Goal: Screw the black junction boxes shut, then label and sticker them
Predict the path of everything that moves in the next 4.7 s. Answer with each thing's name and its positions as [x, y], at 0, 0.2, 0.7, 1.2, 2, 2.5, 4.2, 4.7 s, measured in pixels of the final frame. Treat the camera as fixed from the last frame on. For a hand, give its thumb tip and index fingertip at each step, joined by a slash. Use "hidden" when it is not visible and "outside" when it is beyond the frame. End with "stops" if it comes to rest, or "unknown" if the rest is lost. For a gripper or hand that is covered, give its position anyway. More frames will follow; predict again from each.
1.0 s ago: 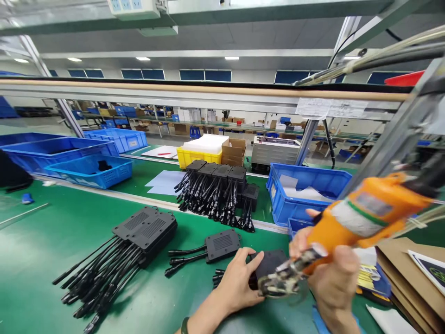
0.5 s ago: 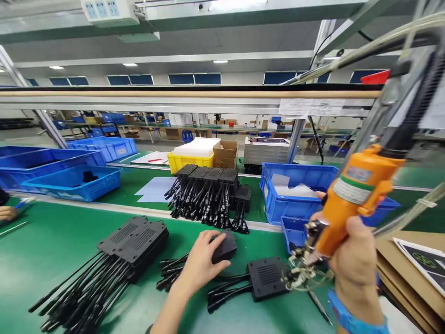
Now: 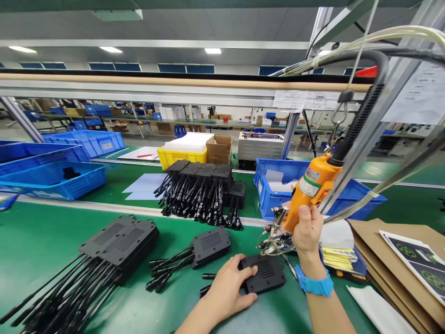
orange electric screwdriver: [309, 190] [304, 191] [308, 195] [357, 195] [301, 198] [310, 212] [300, 215] [302, 166]
black junction box with cables: [262, 273] [262, 273] [262, 272] [249, 266] [250, 267] [249, 265] [252, 264] [255, 266]
left hand: [252, 302]/[257, 270] [253, 302]/[257, 271] [252, 304]/[257, 272] [240, 295]/[246, 265] [241, 297]/[246, 265] [243, 297]/[246, 264] [250, 291]/[251, 267] [249, 296]/[250, 261]
right hand: [300, 203]/[291, 205] [298, 204]/[288, 204] [298, 208]/[285, 204] [335, 214]/[311, 210] [294, 211]/[283, 209] [301, 227]/[287, 225] [290, 232]/[273, 221] [296, 183]/[276, 188]

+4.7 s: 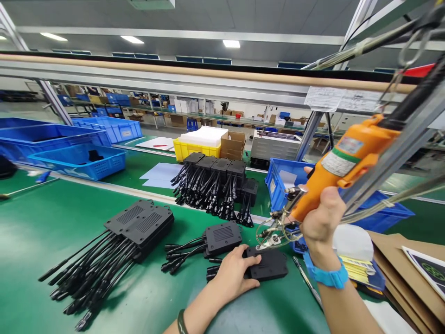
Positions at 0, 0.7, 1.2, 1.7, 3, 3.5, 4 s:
orange electric screwdriver: [337, 168] [299, 190] [318, 173] [289, 187] [311, 209] [356, 221] [353, 199]
black junction box with cables: [266, 263] [266, 264] [271, 265] [268, 266] hidden [265, 259] [227, 231]
left hand: [258, 291]/[260, 258] [257, 292]/[261, 258] [266, 295]/[268, 258] [266, 291]/[268, 259] unknown
right hand: [329, 185]/[303, 188] [294, 203]/[278, 200] [310, 189]/[290, 197] [283, 201]/[271, 197] [303, 225]/[283, 215] [338, 235]/[312, 213] [343, 216]/[323, 220]

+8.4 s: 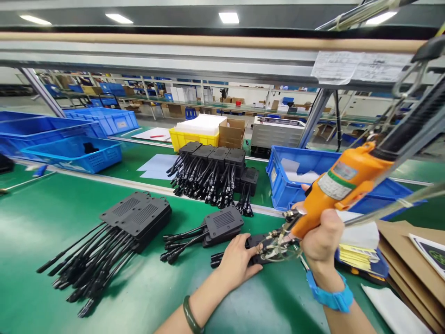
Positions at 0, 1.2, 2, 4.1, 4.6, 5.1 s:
orange electric screwdriver: [334, 188] [351, 156] [315, 179] [345, 197] [315, 174] [292, 157]
black junction box with cables: [264, 249] [277, 260] [278, 260] [265, 250] [223, 221] hidden
stack of black junction boxes: [224, 231] [224, 231] [224, 231] [224, 231] [224, 231] [231, 255]
left hand: [260, 270]/[261, 248] [268, 281]/[271, 255] [268, 283]/[271, 255] [261, 273]/[260, 242] [215, 219]/[211, 206] [232, 284]/[226, 231]
right hand: [325, 206]/[301, 213] [335, 180]/[303, 177] [301, 198]/[280, 202] [330, 221]/[309, 223] unknown

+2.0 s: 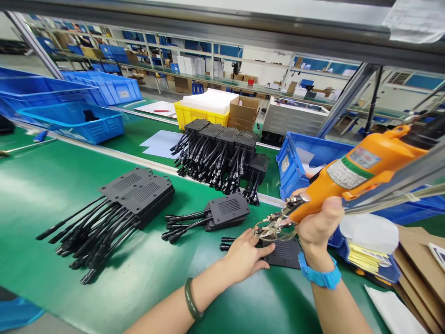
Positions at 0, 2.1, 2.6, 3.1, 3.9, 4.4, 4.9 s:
orange electric screwdriver: [346, 174] [392, 201] [352, 168] [324, 145] [324, 145] [324, 145] [318, 149]
black junction box with cables: [281, 252] [268, 241] [228, 207] hidden hidden hidden hidden
stack of black junction boxes: [229, 218] [229, 218] [229, 218] [234, 244] [222, 251] [276, 273] [222, 183]
left hand: [269, 273]/[275, 247] [262, 263]/[265, 233] [220, 205]/[216, 190] [233, 271]/[231, 218] [209, 269]/[212, 227] unknown
right hand: [333, 196]/[301, 197] [375, 230]/[339, 226] unknown

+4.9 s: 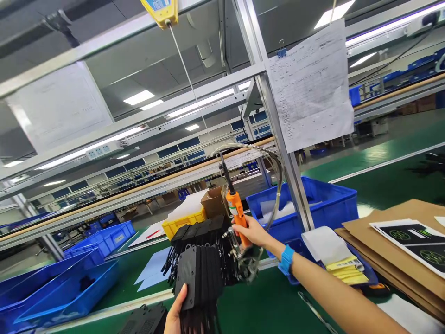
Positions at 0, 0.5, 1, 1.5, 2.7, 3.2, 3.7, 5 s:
orange electric screwdriver: [238, 217] [270, 226] [277, 225] [281, 220] [258, 222] [245, 216] stops
stack of black junction boxes: [199, 276] [226, 226] [230, 227] stops
stack of black junction boxes: [152, 322] [152, 322] [152, 322] [152, 322] outside outside outside [267, 329]
left hand: [189, 281]/[207, 282] [233, 218]/[237, 221] [235, 218]/[236, 221] [231, 218]/[227, 219] [136, 321]/[130, 317] unknown
right hand: [229, 225]/[231, 222] [266, 242]/[259, 234] [274, 239]/[265, 233] [281, 235]/[269, 229] [258, 244]/[256, 233] [187, 284]/[189, 283] [169, 324]/[182, 319] [260, 319]/[268, 324]

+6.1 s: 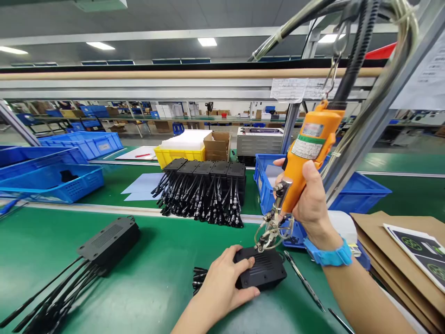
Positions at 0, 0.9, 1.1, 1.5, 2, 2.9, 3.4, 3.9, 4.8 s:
orange electric screwdriver: [307, 156] [305, 162] [308, 167] [382, 133] [338, 176] [332, 164] [322, 189] [356, 120] [300, 165]
right hand: [306, 162]/[277, 164] [302, 168]/[279, 174] [307, 178]/[281, 179] [394, 147]/[320, 149] [330, 192]/[302, 189] [334, 179]/[294, 174] [310, 213]/[284, 206] [356, 140]/[302, 140] [294, 179]/[270, 176]

